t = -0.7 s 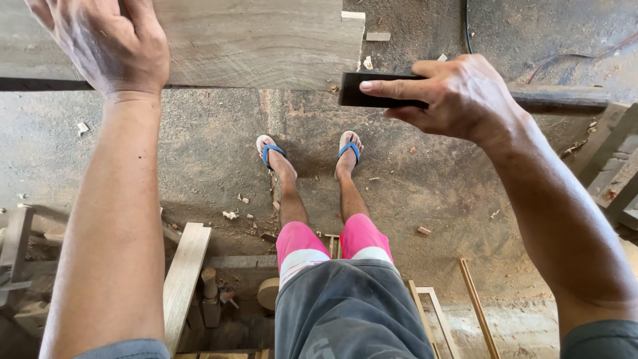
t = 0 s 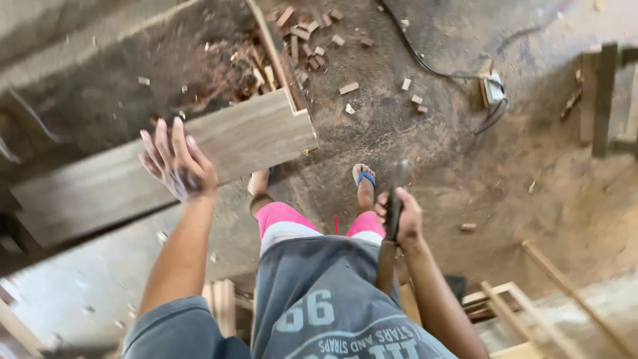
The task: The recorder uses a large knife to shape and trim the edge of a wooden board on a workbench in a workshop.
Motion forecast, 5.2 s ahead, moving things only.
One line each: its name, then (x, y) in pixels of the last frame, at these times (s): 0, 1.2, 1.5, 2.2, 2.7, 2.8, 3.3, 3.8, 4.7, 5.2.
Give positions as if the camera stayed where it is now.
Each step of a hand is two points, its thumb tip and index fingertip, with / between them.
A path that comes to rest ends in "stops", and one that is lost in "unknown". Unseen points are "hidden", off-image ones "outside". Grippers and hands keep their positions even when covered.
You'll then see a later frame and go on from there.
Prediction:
pale wooden board with notched ends: (150, 172) (227, 130) (228, 124) (249, 126) (236, 123) (231, 128) (187, 157) (164, 190) (123, 192) (122, 193)
large chisel-like knife with wooden handle: (390, 234) (322, 220) (329, 214) (323, 191) (346, 200) (342, 213) (380, 203) (408, 177) (369, 172) (370, 172)
left hand: (192, 141)/(179, 121) (343, 111)/(338, 67) (330, 83)/(331, 58) (258, 117)/(235, 88) (265, 166)/(258, 98) (258, 165)/(259, 98) (252, 147)/(264, 114) (308, 165)/(264, 124) (302, 164)/(251, 143) (300, 163)/(247, 145)
right hand: (400, 191)/(387, 196) (324, 181)/(338, 166) (340, 178)/(353, 162) (323, 149)/(357, 132) (355, 161)/(388, 151) (357, 179)/(355, 172) (384, 175)/(411, 170) (381, 167)/(401, 124) (323, 179)/(317, 136) (319, 180)/(313, 136)

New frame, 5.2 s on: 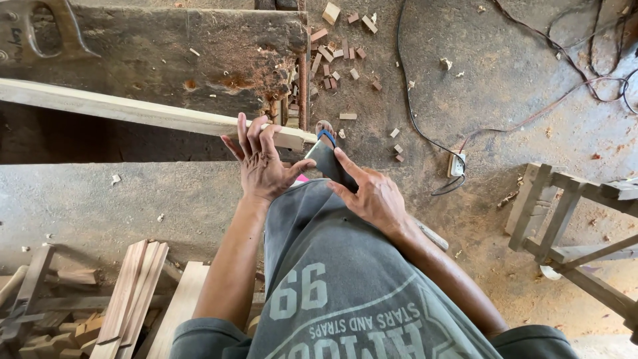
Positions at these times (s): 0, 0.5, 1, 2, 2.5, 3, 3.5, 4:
pale wooden board with notched ends: (130, 112) (137, 127) (126, 116) (125, 123) (128, 125) (134, 124) (137, 124) (129, 127)
large chisel-like knife with wooden handle: (377, 199) (375, 190) (388, 177) (382, 170) (392, 173) (389, 172) (389, 170) (378, 165)
right hand: (329, 187)/(340, 147) (329, 178)/(339, 138) (337, 180)/(339, 140) (334, 177)/(331, 139) (344, 180)/(342, 142) (342, 182)/(338, 144) (341, 182)/(336, 143) (330, 176)/(327, 135)

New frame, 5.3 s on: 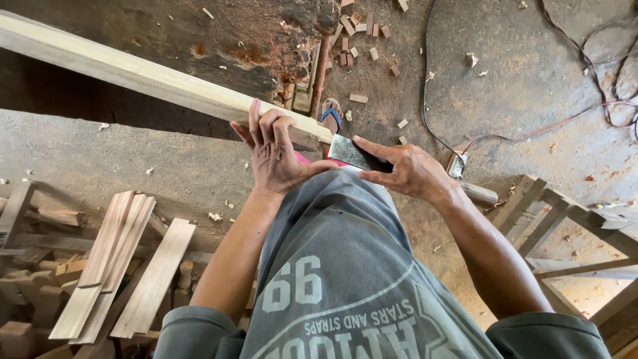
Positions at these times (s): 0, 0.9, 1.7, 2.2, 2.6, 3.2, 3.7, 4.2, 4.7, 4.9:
pale wooden board with notched ends: (138, 76) (138, 68) (153, 70) (154, 71) (156, 70) (143, 66) (147, 68) (145, 67) (140, 74) (127, 70)
large chisel-like knife with wooden handle: (413, 175) (404, 164) (419, 176) (418, 179) (419, 177) (413, 167) (417, 175) (409, 176) stops
left hand: (338, 167)/(291, 118) (332, 148)/(291, 119) (337, 160)/(293, 119) (339, 163)/(292, 121) (339, 163)/(293, 119) (337, 159)/(292, 118) (336, 160)/(292, 120) (330, 152)/(290, 117) (339, 165)/(291, 122) (337, 162)/(290, 122)
right hand: (358, 178)/(355, 135) (351, 166)/(350, 124) (364, 182)/(356, 142) (365, 182)/(360, 144) (365, 181)/(360, 142) (360, 169)/(356, 127) (359, 181)/(357, 140) stops

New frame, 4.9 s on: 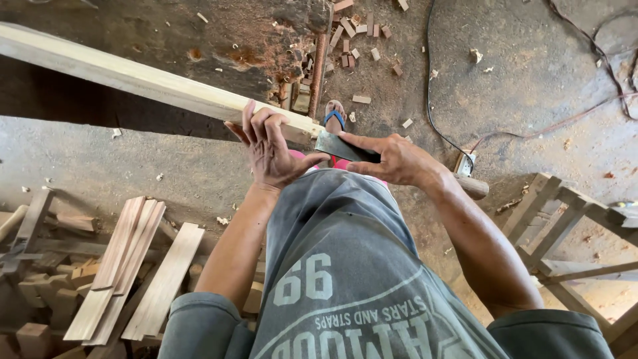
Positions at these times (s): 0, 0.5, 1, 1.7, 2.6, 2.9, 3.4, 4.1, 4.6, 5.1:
pale wooden board with notched ends: (130, 77) (128, 78) (121, 80) (119, 56) (144, 75) (203, 108) (239, 101) (254, 100) (263, 98) (262, 107)
large chisel-like knife with wooden handle: (401, 166) (409, 164) (398, 160) (419, 150) (407, 148) (393, 191) (376, 189) (371, 193) (405, 195) (411, 189)
left hand: (331, 156)/(283, 119) (331, 157)/(284, 118) (321, 148)/(283, 121) (291, 106)/(275, 71) (289, 91)/(290, 90) (311, 127)/(315, 102) (311, 113)/(309, 97) (314, 116)/(311, 100) stops
right hand: (348, 170)/(343, 135) (357, 173)/(348, 141) (345, 165)/(338, 130) (376, 149)/(384, 106) (404, 114)/(403, 92) (397, 160)/(414, 135) (387, 150)/(420, 132) (393, 148)/(422, 137) (446, 160)/(466, 164) (447, 150)/(453, 138)

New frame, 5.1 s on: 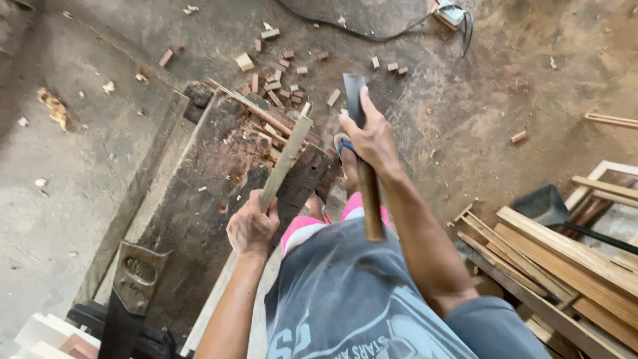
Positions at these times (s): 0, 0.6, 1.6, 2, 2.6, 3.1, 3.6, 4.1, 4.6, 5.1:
pale wooden board with notched ends: (242, 239) (241, 238) (243, 236) (249, 253) (247, 262) (238, 268) stops
large chisel-like knife with wooden handle: (365, 160) (353, 184) (367, 149) (442, 171) (432, 116) (406, 106) (391, 89) (400, 101) (393, 96) (397, 89)
left hand: (272, 199)/(259, 195) (272, 200)/(259, 197) (276, 200)/(259, 197) (287, 219)/(279, 205) (274, 233)/(275, 225) (281, 232)/(271, 229) (281, 231)/(274, 229) (281, 231)/(272, 226) (275, 231)/(273, 226) (274, 230)/(273, 226)
right hand: (338, 119)/(345, 93) (326, 146)/(345, 110) (359, 114)/(383, 84) (408, 138)/(401, 114) (388, 154)/(407, 134) (363, 156)/(383, 129) (357, 149)/(372, 123) (360, 148)/(380, 121) (356, 148)/(374, 119) (358, 148)/(375, 119)

